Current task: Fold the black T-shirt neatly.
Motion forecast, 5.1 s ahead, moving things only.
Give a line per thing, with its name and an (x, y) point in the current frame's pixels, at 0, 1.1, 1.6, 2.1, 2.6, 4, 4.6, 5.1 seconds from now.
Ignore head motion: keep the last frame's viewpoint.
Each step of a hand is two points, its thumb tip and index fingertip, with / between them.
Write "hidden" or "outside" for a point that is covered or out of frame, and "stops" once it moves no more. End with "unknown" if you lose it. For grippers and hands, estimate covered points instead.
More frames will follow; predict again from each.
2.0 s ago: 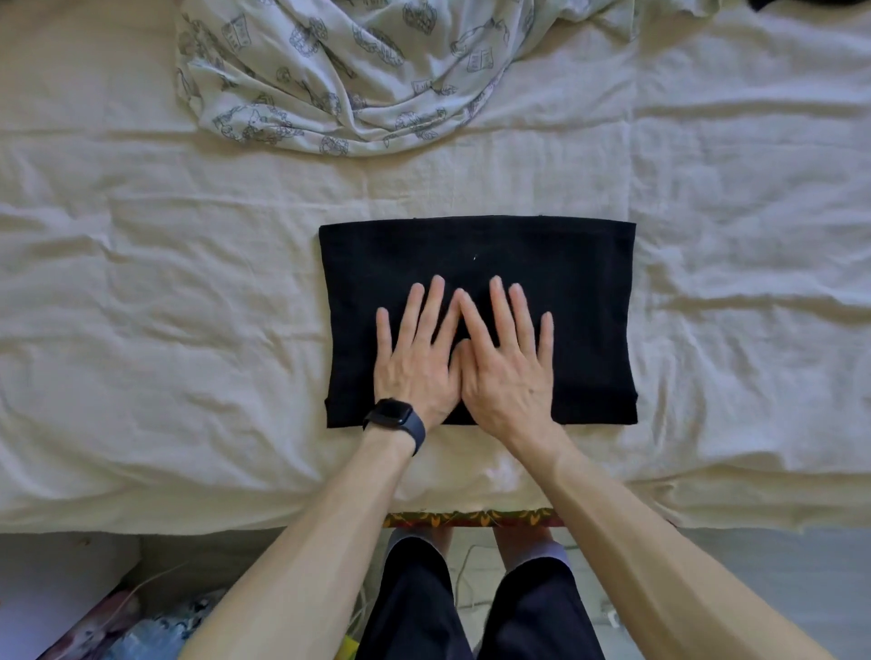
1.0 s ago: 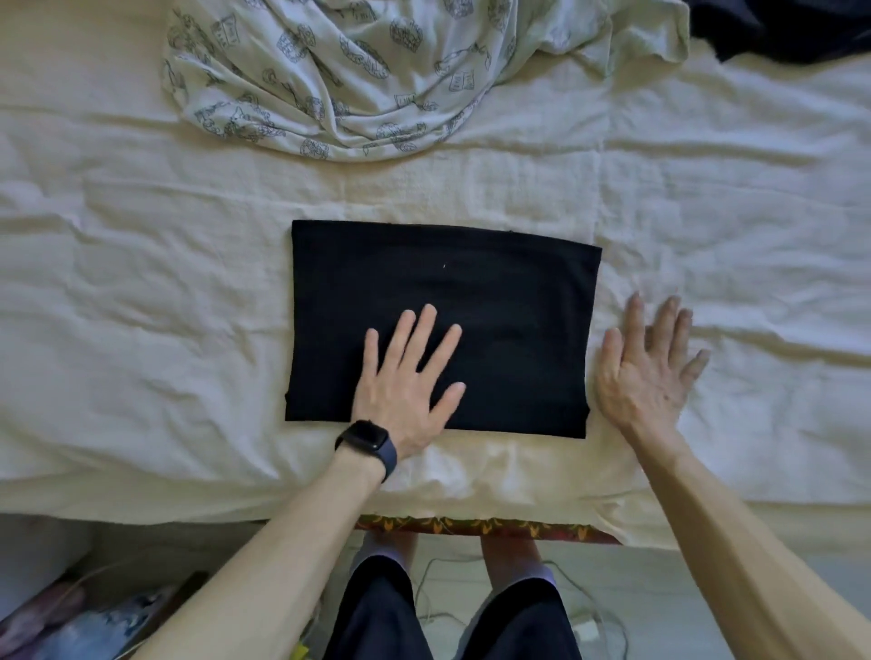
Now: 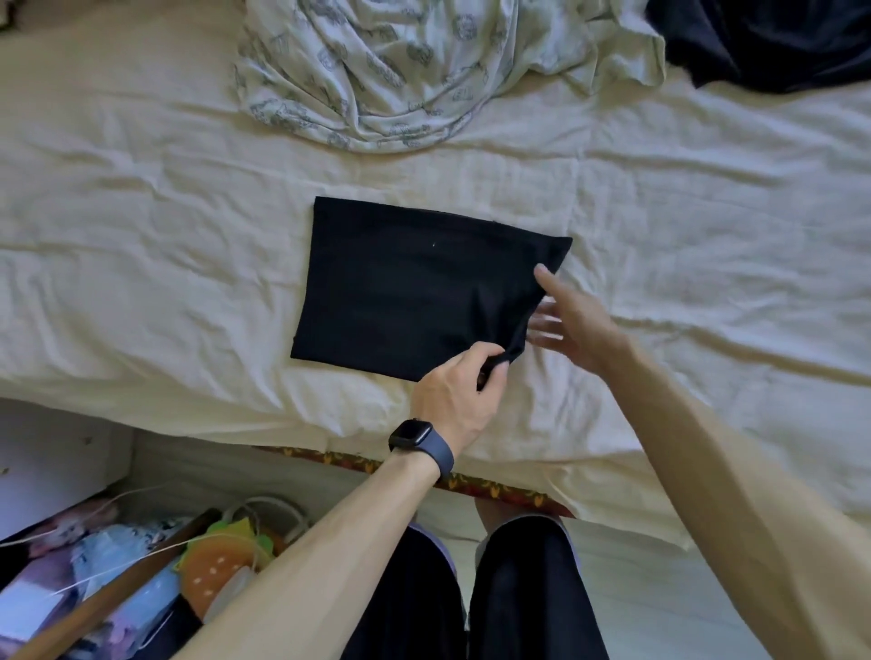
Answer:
black T-shirt: (425, 288) (338, 291) (312, 284) (350, 281) (356, 282) (363, 285) (544, 376) outside
left hand: (502, 361)/(501, 351) (296, 347)/(294, 349) (294, 332)/(289, 336) (314, 213)/(320, 211) (329, 206)/(335, 202) (383, 230)/(384, 200) (481, 318)/(498, 287) (863, 459)/outside
right hand: (538, 273)/(528, 295) (337, 239)/(368, 223) (316, 213)/(324, 214) (403, 268)/(431, 269) (423, 222)/(423, 221) (363, 353)/(382, 350) (614, 401)/(626, 394) outside

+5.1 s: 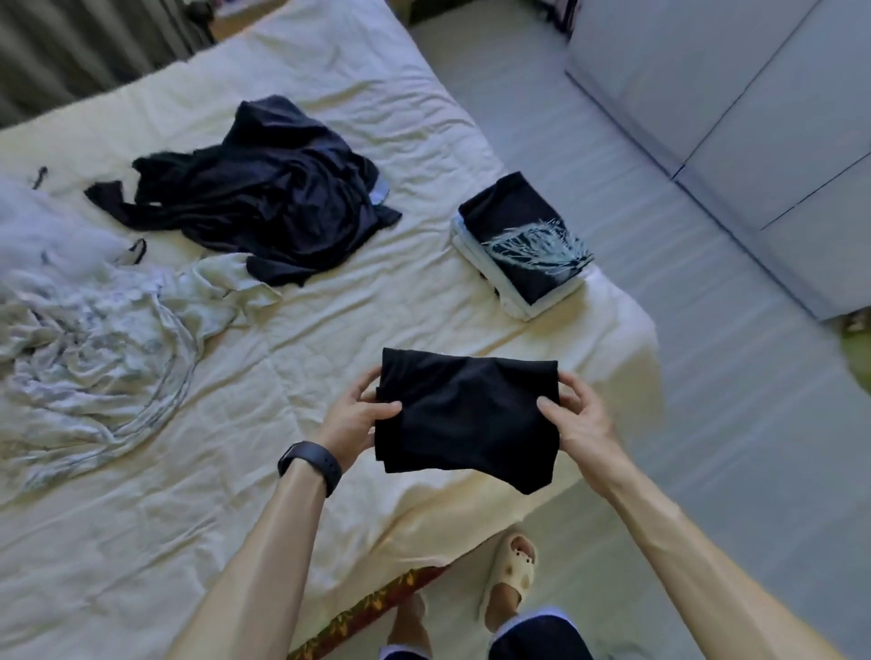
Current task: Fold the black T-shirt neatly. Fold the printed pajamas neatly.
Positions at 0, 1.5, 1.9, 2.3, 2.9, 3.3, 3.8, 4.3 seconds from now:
black T-shirt: (470, 414) (538, 223) (552, 211) (537, 227) stops
left hand: (394, 416)/(391, 372) (519, 178)/(517, 170) (539, 198)/(544, 173) (528, 222)/(542, 198) (511, 229)/(525, 207) (503, 205)/(515, 183) (320, 341)/(304, 293) outside
right hand: (530, 403)/(535, 376) (582, 252)/(590, 251) (569, 226)/(589, 219) (526, 241)/(552, 225) (504, 248)/(537, 228) (538, 253)/(558, 228) (416, 293)/(402, 261) outside

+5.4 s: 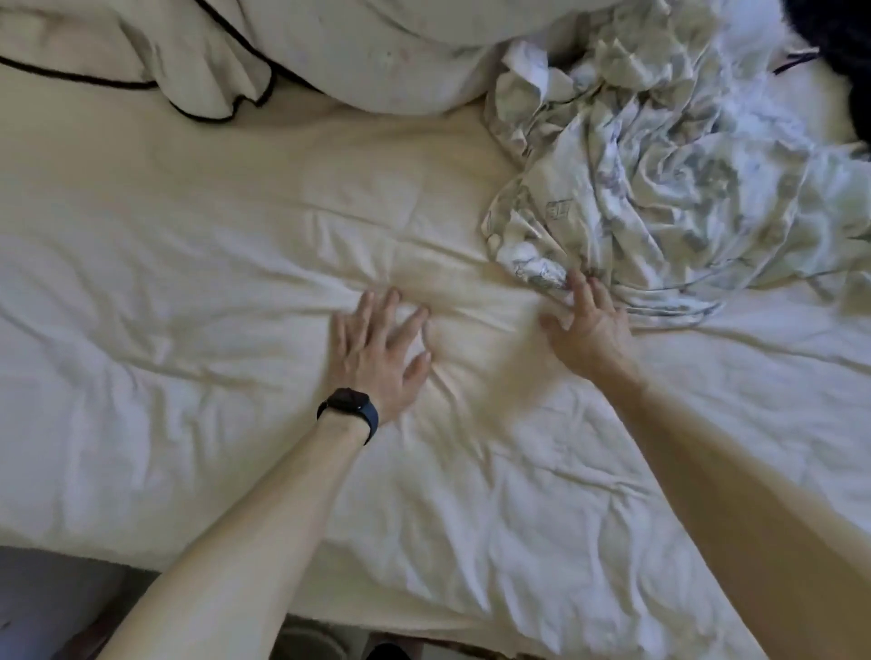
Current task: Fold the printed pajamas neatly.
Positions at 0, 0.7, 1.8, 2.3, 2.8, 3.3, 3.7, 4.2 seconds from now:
white printed pajama shirt: (640, 218) (615, 253) hidden hidden hidden hidden hidden hidden
left hand: (422, 354)/(419, 308) (434, 396)/(427, 346) unknown
right hand: (549, 318)/(574, 276) (615, 390)/(606, 388) unknown

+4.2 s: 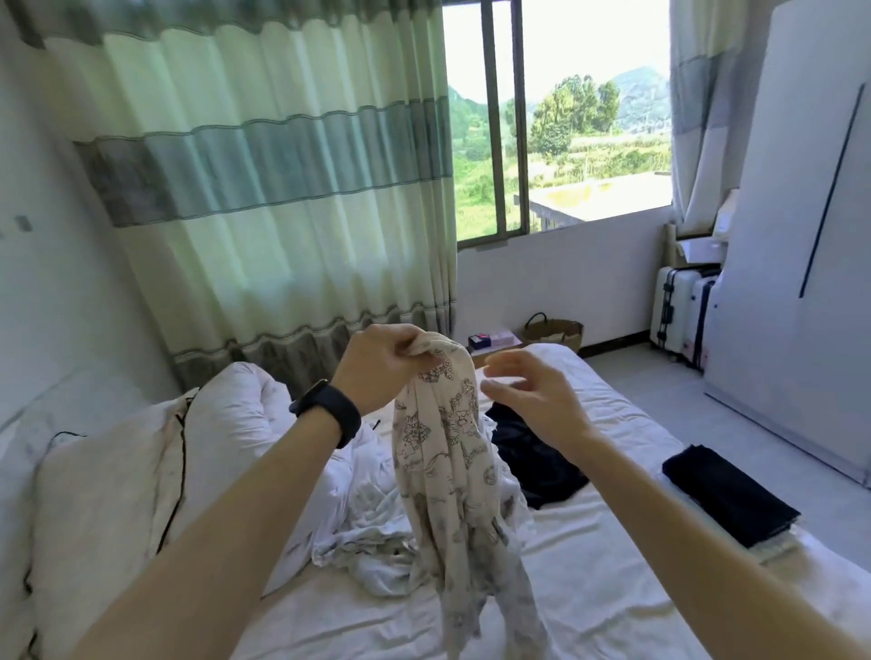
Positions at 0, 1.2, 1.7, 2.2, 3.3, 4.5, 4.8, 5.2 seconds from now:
white printed pajama shirt: (456, 490) (452, 533) (456, 548) (474, 583) outside (383, 652) (374, 610) (369, 586)
left hand: (439, 360)/(441, 356) (392, 470)/(390, 479) (364, 498)/(359, 513) (414, 546)/(400, 562) (393, 615)/(368, 634) (233, 491)/(254, 504) (211, 480)/(223, 497) (315, 450)/(331, 455)
right hand: (473, 379)/(477, 363) (443, 376)/(443, 384) (493, 419)/(495, 430) (472, 437)/(473, 442) (539, 548)/(534, 564) (438, 524)/(464, 541) (425, 454)/(449, 482) (303, 498)/(328, 474)

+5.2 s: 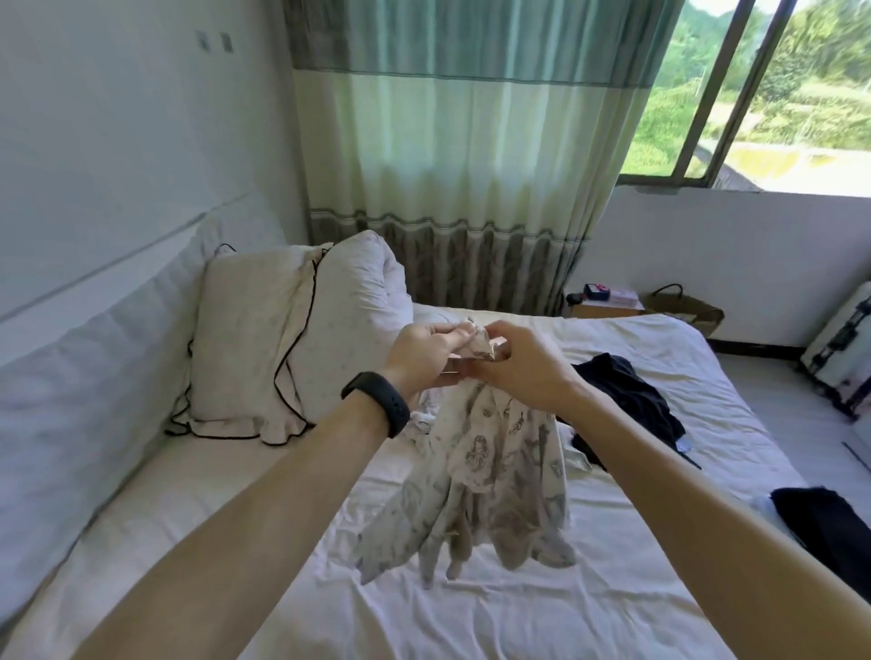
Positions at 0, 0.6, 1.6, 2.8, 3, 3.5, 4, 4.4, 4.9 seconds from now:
white printed pajama shirt: (487, 463) (521, 469) (449, 512) outside outside (467, 579) (458, 586) (467, 561) (471, 569)
left hand: (470, 325)/(478, 336) (466, 407)/(448, 427) (312, 414)/(303, 426) (295, 568)/(278, 568) (299, 561)/(277, 569) (370, 461)/(360, 474) (389, 477)/(385, 481) (436, 486)/(442, 471) (496, 493)/(486, 495)
right hand: (451, 364)/(473, 351) (530, 346)/(536, 349) (566, 458)/(575, 473) (704, 627)/(710, 651) (694, 631)/outside (574, 496)/(580, 507) (542, 501)/(546, 504) (527, 510)/(541, 506) (529, 503)/(524, 513)

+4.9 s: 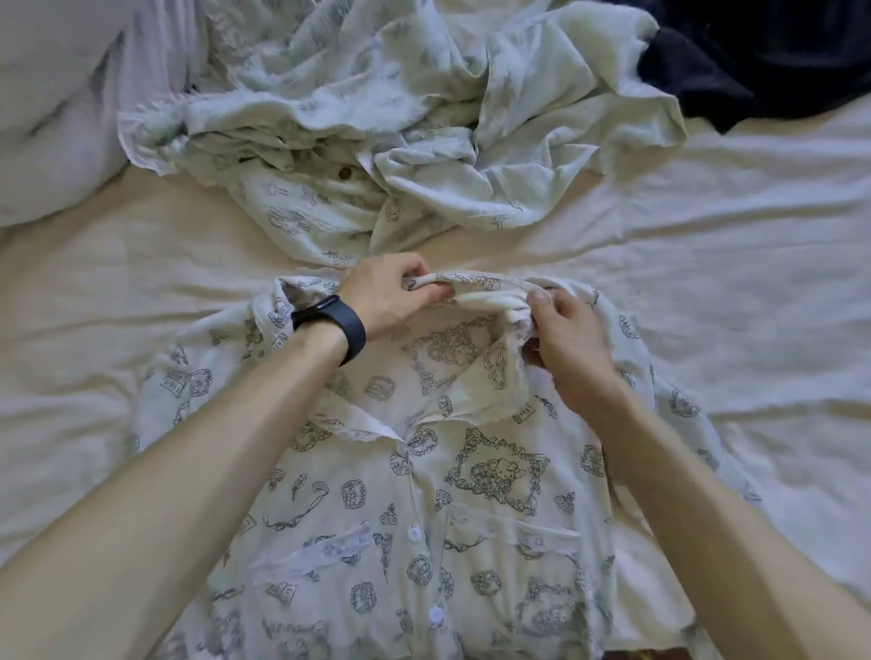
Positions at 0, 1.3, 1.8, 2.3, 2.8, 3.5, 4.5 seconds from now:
white printed pajama shirt: (415, 483) (405, 488) (408, 466) (404, 465) (398, 470) (528, 493) (593, 445)
left hand: (450, 284)/(429, 291) (244, 328)/(243, 308) (237, 281)/(228, 273) (394, 549)/(380, 490) (519, 388)/(509, 333) (554, 325)/(575, 281) (783, 364)/(765, 342)
right hand: (534, 290)/(521, 311) (505, 285)/(514, 280) (504, 263)/(529, 250) (412, 506)/(413, 453) (649, 397)/(665, 387) outside outside

